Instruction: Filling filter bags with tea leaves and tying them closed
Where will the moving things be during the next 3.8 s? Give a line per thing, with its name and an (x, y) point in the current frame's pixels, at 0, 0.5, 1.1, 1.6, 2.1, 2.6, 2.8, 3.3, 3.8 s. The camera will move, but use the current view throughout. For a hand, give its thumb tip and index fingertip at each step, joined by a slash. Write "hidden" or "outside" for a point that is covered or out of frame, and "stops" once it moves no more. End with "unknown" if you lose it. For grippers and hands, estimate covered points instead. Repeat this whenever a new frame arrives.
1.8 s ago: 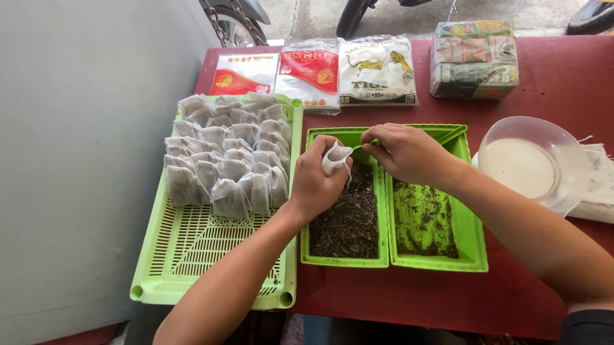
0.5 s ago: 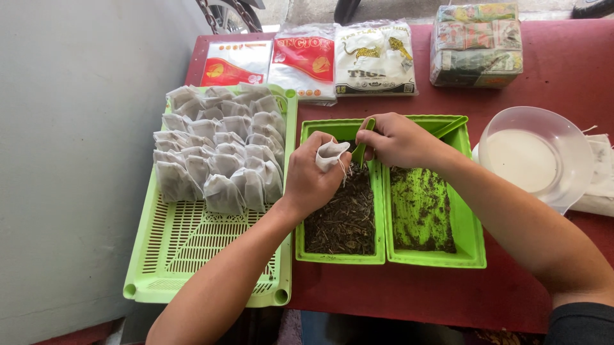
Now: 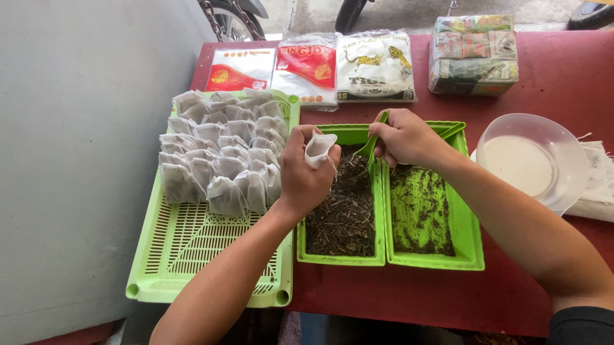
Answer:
white drawstring filter bag: (319, 149) (319, 150) (321, 153) (318, 149) (314, 147) (328, 155) (331, 158) (343, 170) (342, 167)
green plastic spoon: (370, 144) (367, 141) (361, 155) (362, 154) (361, 154) (373, 143) (377, 139) (389, 143) (378, 145)
left hand: (335, 147)/(320, 138) (332, 146)/(318, 138) (334, 147)/(323, 142) (333, 146)/(323, 138) (328, 145)/(318, 135) (338, 159)/(333, 148) (341, 162)/(336, 150) (351, 177)/(349, 157) (346, 176)/(350, 144)
right hand: (371, 128)/(371, 139) (365, 126)/(366, 135) (360, 135)/(362, 143) (361, 133)/(361, 143) (363, 132)/(360, 140) (381, 113)/(377, 122) (389, 107)/(383, 116) (408, 117)/(399, 126) (389, 124)/(380, 134)

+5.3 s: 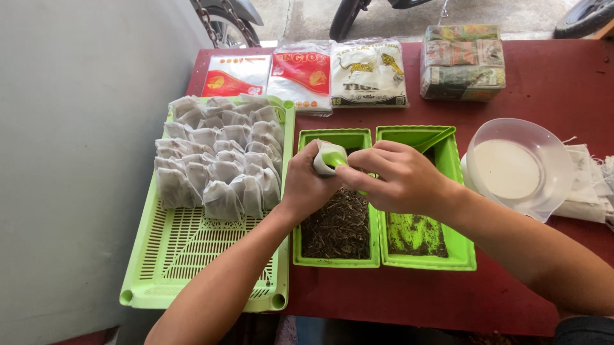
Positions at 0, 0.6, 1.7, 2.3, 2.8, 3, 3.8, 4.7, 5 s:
white drawstring filter bag: (324, 160) (334, 164) (305, 152) (306, 150) (302, 145) (302, 144) (312, 148) stops
green plastic spoon: (340, 162) (354, 150) (337, 174) (335, 162) (333, 153) (343, 150) (349, 151) stops
left hand: (340, 171)/(335, 155) (355, 178)/(349, 161) (332, 152)/(320, 148) (327, 152)/(317, 146) (323, 144)/(311, 141) (322, 143)/(309, 144) (330, 152)/(319, 145) stops
right hand: (347, 179)/(340, 174) (365, 170)/(354, 157) (343, 155)/(340, 165) (339, 146)/(338, 152) (336, 137)/(334, 145) (344, 136)/(348, 138) (357, 156)/(353, 151) (345, 145)/(347, 150) (348, 142)/(348, 154)

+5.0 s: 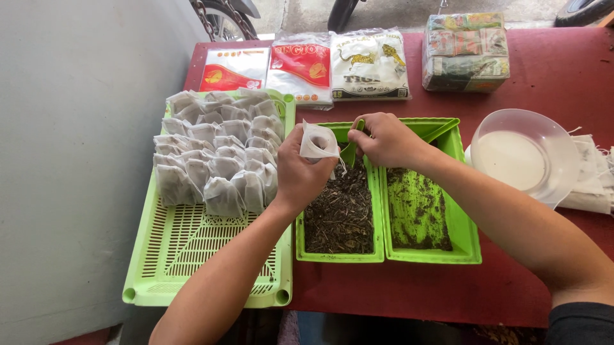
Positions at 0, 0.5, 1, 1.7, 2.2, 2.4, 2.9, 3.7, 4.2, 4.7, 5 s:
white drawstring filter bag: (319, 143) (318, 143) (309, 141) (314, 139) (344, 162) (338, 159) (347, 163) (333, 161) (330, 159) (328, 155) (326, 155)
green plastic spoon: (352, 148) (354, 145) (360, 147) (369, 143) (393, 129) (389, 134) (377, 140) (346, 159) (364, 146) (365, 154) (365, 145)
left hand: (331, 150)/(324, 142) (331, 149)/(323, 142) (325, 140)/(316, 135) (330, 144)/(315, 139) (355, 169)/(349, 156) (353, 167)/(347, 154) (359, 175)/(351, 162) (351, 159)/(341, 154) (351, 156)/(344, 151) (344, 152)/(339, 151) (342, 151)/(337, 151)
right hand: (351, 136)/(351, 147) (356, 130)/(353, 140) (365, 124)/(363, 132) (376, 114)/(373, 123) (411, 100)/(403, 110) (405, 107)/(396, 118) (386, 125)/(378, 137) (357, 175)/(349, 173) (374, 169)/(360, 161) (371, 146)/(370, 140) (375, 139)/(374, 128)

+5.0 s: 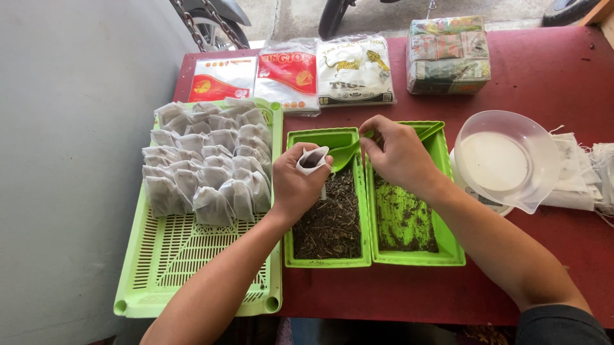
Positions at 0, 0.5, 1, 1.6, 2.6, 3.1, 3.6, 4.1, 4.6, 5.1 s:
white drawstring filter bag: (312, 161) (324, 164) (382, 177) (385, 162) (399, 165) (398, 162) (404, 154) (409, 178) (402, 183) (407, 181)
left hand: (327, 157)/(323, 157) (341, 163)/(336, 159) (399, 193)/(387, 162) (401, 181)/(396, 169) (399, 175)/(394, 173) (400, 178)/(390, 176) (418, 191)/(414, 167) (394, 173)/(408, 174) (383, 166)/(383, 169) (398, 181)/(395, 181)
right hand: (360, 144)/(358, 133) (348, 172)/(336, 147) (402, 168)/(394, 167) (407, 166)/(408, 128) (411, 169)/(410, 177) (410, 169)/(411, 172) (404, 187)/(401, 176) (411, 177)/(445, 117) (404, 176)/(403, 173) (412, 167)/(405, 166)

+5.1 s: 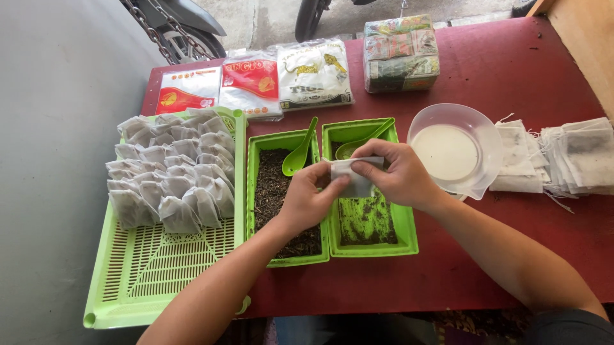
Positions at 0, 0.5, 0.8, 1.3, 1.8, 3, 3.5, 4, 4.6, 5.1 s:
white drawstring filter bag: (354, 176) (428, 144) (463, 128) (447, 134) (437, 132) (441, 126) stops
left hand: (346, 177)/(345, 177) (422, 161)/(415, 139) (453, 136)/(449, 126) (431, 124)/(425, 124) (424, 116)/(419, 112) (404, 152)/(418, 118) (349, 194)/(350, 177) (348, 197)/(346, 185) (352, 192)/(358, 161) (350, 194)/(357, 159)
right hand: (354, 162)/(348, 162) (422, 140)/(422, 130) (463, 124)/(467, 121) (453, 126)/(447, 120) (453, 122)/(450, 119) (404, 150)/(396, 138) (353, 211)/(353, 198) (345, 224)/(351, 198) (354, 172)/(349, 170) (347, 182)/(345, 173)

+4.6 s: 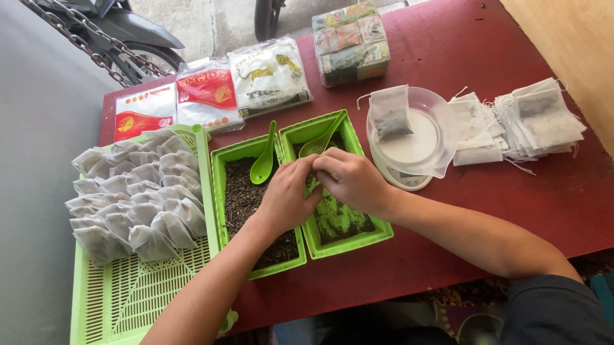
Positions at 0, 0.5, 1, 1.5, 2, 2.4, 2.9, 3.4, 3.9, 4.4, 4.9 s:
white drawstring filter bag: (390, 113) (390, 113) (390, 113) (390, 113) (390, 113) (390, 113) (405, 110) (400, 109) (383, 108) (282, 168) (273, 177)
left hand: (320, 189)/(320, 158) (319, 191)/(319, 156) (316, 190)/(319, 156) (316, 191)/(318, 156) (318, 186)/(322, 165) (352, 143)/(356, 128) (397, 109)/(403, 79) (391, 105)/(398, 79) (385, 108)/(384, 101) (266, 155)/(270, 156) (249, 162)/(257, 166)
right hand: (316, 169)/(311, 169) (313, 181)/(309, 172) (315, 179)/(311, 170) (320, 172)/(311, 171) (322, 178)/(320, 173) (356, 141)/(358, 133) (412, 105)/(416, 91) (404, 99)/(406, 82) (395, 102)/(396, 101) (287, 161)/(284, 151) (270, 161)/(269, 158)

